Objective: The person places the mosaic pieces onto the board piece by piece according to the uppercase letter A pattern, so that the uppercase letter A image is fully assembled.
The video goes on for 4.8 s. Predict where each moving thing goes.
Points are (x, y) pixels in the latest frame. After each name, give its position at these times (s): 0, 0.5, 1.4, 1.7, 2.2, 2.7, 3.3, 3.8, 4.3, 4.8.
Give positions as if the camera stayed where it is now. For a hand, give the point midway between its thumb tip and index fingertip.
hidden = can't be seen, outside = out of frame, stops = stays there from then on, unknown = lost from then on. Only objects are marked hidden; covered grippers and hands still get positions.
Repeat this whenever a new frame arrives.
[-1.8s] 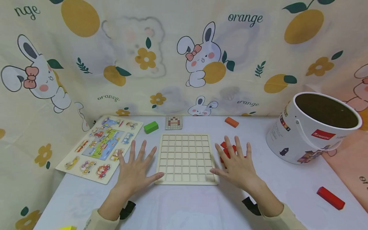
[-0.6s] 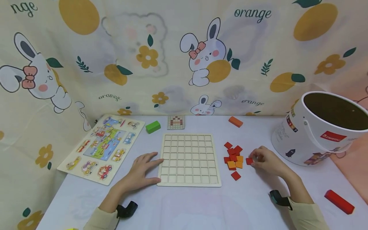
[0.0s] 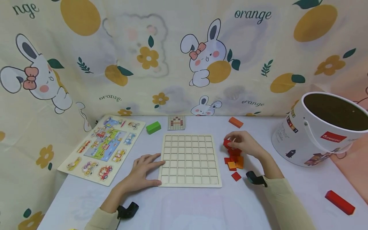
red square mosaic tile: (227, 142) (188, 137) stops
red square mosaic tile: hidden hidden hidden hidden hidden (237, 151) (237, 149) (191, 141) (181, 145) (181, 145)
right hand: (229, 142) (193, 136) (191, 141) (190, 147) (230, 142) (238, 151) (237, 148) (195, 140) (184, 142) (184, 143)

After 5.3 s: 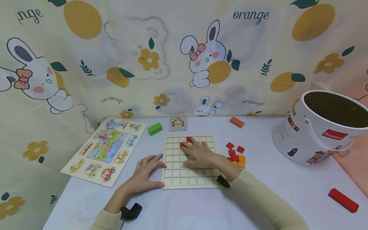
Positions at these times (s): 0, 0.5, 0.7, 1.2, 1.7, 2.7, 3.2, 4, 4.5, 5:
red square mosaic tile: (235, 158) (235, 158) (235, 158) (236, 158) (237, 158) (205, 143) (197, 144) stops
right hand: (186, 154) (228, 149) (236, 156) (237, 158) (237, 158) (208, 142) (199, 143) (229, 159) (236, 166) (237, 167)

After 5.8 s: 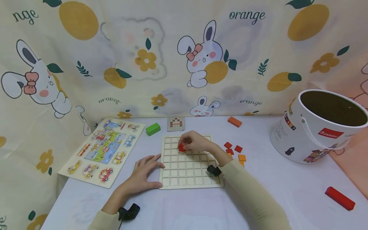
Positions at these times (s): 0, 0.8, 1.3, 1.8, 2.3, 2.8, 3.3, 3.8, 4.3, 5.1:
red square mosaic tile: (182, 148) (174, 151) stops
red square mosaic tile: (237, 176) (237, 176) (237, 176) (237, 176) (237, 177) (235, 178) (234, 177) (221, 169) (177, 154) (175, 158)
right hand: (185, 147) (181, 148) (221, 162) (239, 177) (236, 176) (234, 177) (235, 177) (222, 169) (181, 154) (177, 157)

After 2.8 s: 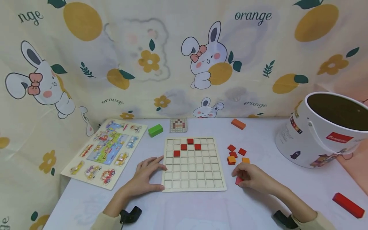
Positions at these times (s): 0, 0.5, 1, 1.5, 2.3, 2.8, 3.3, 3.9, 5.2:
red square mosaic tile: (239, 181) (238, 181) (224, 173) (180, 156) (177, 160) stops
red square mosaic tile: (242, 151) (242, 151) (242, 151) (242, 151) (242, 151) (242, 151) (242, 152) (242, 152) (177, 166)
right hand: (238, 180) (239, 181) (226, 172) (184, 156) (180, 159) (201, 145) (241, 148) (243, 150) (180, 164)

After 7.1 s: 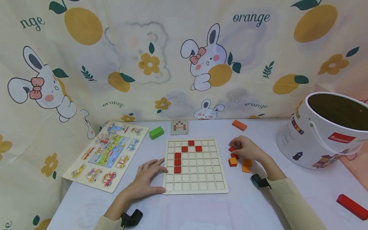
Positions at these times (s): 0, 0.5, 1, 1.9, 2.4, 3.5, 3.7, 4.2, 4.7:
red square mosaic tile: (232, 149) (232, 151) (224, 145) (207, 155) stops
red square mosaic tile: (235, 156) (235, 156) (235, 156) (235, 156) (235, 156) (221, 155) (211, 158) (208, 161) (207, 161)
right hand: (234, 148) (236, 150) (227, 145) (209, 152) (227, 148) (224, 154) (214, 157) (210, 158) (211, 172)

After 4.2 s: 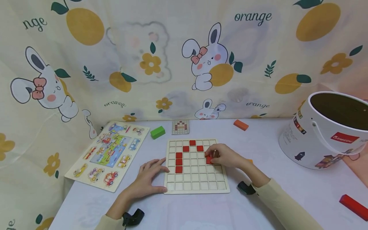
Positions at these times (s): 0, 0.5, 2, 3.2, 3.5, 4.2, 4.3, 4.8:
red square mosaic tile: hidden hidden (237, 166) (210, 168) stops
right hand: (212, 158) (212, 171) (238, 166) (213, 167) (213, 168) (242, 158) (248, 160) (253, 163)

